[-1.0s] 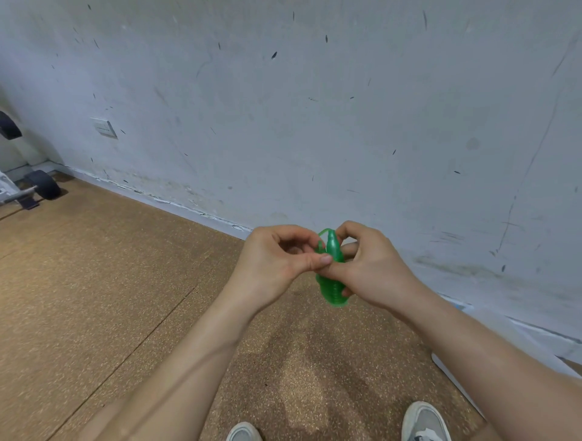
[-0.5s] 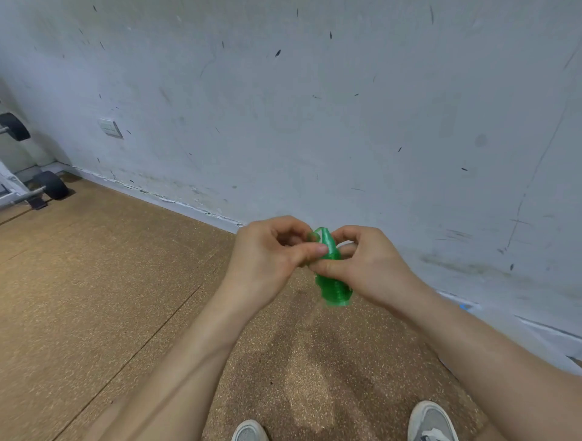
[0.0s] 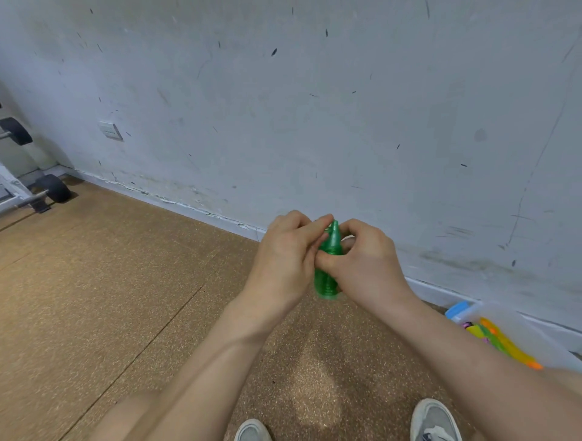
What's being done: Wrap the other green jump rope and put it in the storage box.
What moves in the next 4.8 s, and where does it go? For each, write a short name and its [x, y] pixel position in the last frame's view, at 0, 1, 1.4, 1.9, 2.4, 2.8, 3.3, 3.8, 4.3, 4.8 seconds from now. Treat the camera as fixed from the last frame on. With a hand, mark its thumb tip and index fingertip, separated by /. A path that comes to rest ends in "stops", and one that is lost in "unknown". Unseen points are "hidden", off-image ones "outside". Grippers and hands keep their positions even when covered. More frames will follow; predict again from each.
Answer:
green jump rope: [328, 261] [325, 247] [324, 250] [335, 265] [337, 281] [339, 280] [352, 282] [327, 276] [349, 274] [342, 276]
left hand: [324, 232]/[332, 212] [310, 233]/[311, 220] [313, 235]/[307, 224] [321, 235]/[313, 220] [332, 234]/[322, 245] [325, 240]/[320, 236] [324, 267]/[315, 245] [335, 262]/[321, 253] [334, 263]/[331, 255] [339, 265]/[333, 256]
right hand: [317, 252]/[328, 247] [305, 248]/[324, 234] [306, 254]/[315, 241] [315, 257]/[319, 255] [309, 263]/[323, 265] [322, 264]/[313, 256] [332, 287]/[314, 273] [334, 283]/[323, 268] [338, 296]/[337, 263] [319, 302]/[320, 268]

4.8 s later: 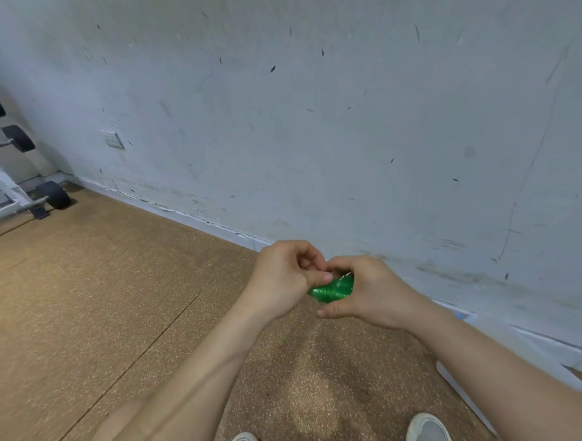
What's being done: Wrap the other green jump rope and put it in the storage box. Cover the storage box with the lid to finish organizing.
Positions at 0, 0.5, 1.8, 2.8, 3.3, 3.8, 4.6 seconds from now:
green jump rope: [333, 288] [318, 270] [577, 331] [560, 420] [559, 422] [559, 422] hidden
clear lid with blue handle: hidden hidden outside outside outside outside [498, 383]
left hand: [330, 277]/[325, 269] [307, 250]/[304, 243] [563, 293]/[567, 289] [571, 385]/[570, 383] outside outside [458, 337]/[448, 338]
right hand: [310, 314]/[312, 279] [308, 280]/[310, 237] outside outside outside outside outside

